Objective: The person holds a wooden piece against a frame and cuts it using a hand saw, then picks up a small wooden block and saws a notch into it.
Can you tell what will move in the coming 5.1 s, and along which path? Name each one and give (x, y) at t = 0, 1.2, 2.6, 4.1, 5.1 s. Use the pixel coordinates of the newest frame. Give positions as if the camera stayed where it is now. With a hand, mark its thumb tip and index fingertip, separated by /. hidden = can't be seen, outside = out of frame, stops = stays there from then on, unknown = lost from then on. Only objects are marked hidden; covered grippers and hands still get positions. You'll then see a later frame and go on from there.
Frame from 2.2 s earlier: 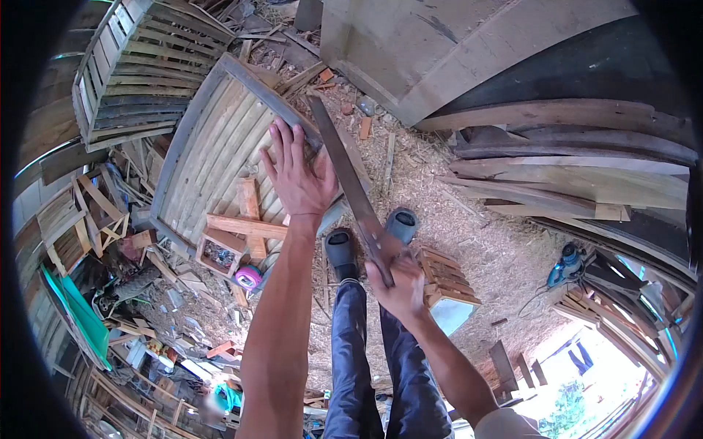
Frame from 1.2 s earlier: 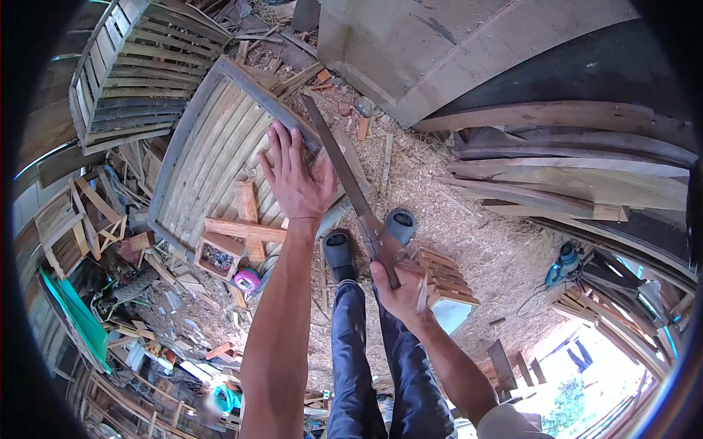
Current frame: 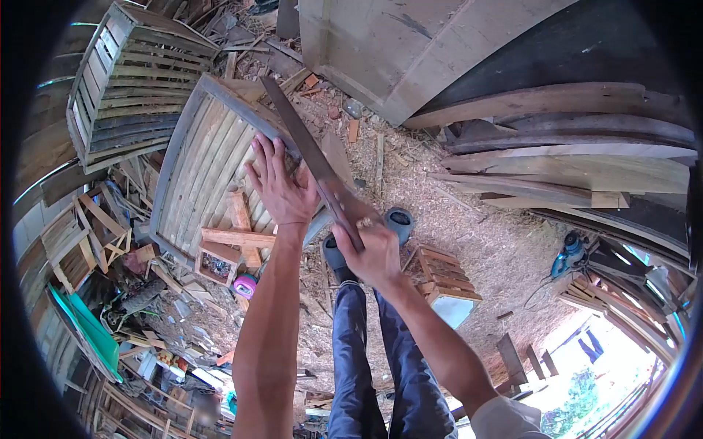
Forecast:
hand saw: (313, 157) (357, 166) (401, 219) (363, 223) (341, 203)
right hand: (338, 233)/(351, 242) (392, 222)/(404, 233) (425, 254)/(433, 253) (387, 273)/(396, 269) (376, 257)/(384, 254)

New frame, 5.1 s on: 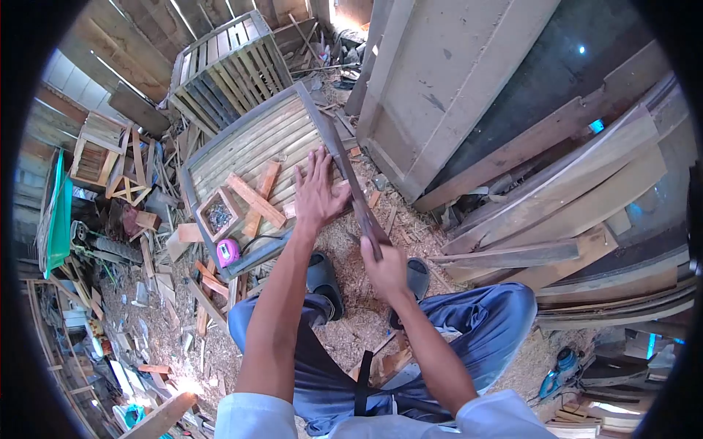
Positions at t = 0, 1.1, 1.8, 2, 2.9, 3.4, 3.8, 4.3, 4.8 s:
hand saw: (353, 184) (370, 224) (356, 184) (373, 231) (365, 217) (366, 215) (365, 216) (356, 191) (353, 187)
right hand: (364, 244)/(370, 258) (380, 278)/(381, 288) (369, 240)/(376, 259) (379, 274)/(380, 279) (372, 274)/(378, 286) (374, 272)/(380, 280) (373, 275)/(377, 284) (364, 244)/(373, 259) (362, 244)/(370, 259)

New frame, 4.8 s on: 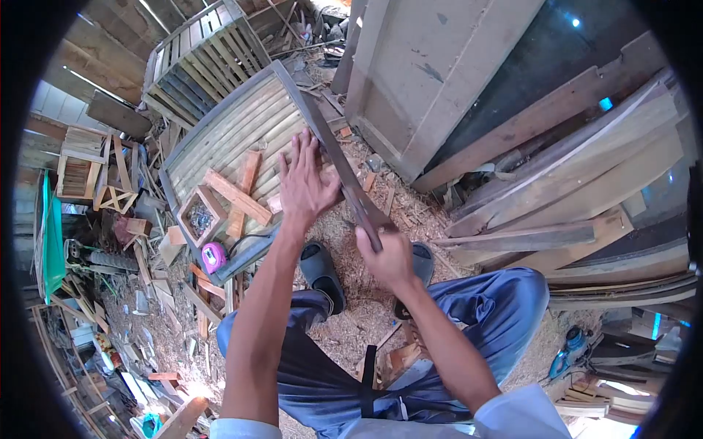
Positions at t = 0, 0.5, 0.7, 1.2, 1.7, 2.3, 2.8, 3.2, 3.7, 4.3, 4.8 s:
hand saw: (344, 172) (338, 162) (365, 217) (356, 194) (343, 170) (354, 194) (382, 226) (374, 189) (346, 170) (361, 209) (367, 222)
right hand: (358, 239)/(370, 253) (356, 225)/(372, 244) (377, 271)/(377, 252) (369, 257)/(379, 270) (356, 232)/(367, 248) (366, 257)/(379, 272) (390, 277)/(396, 291) (391, 248)/(398, 267) (360, 226)/(369, 245) (375, 264)/(376, 268) (378, 281)/(383, 288)

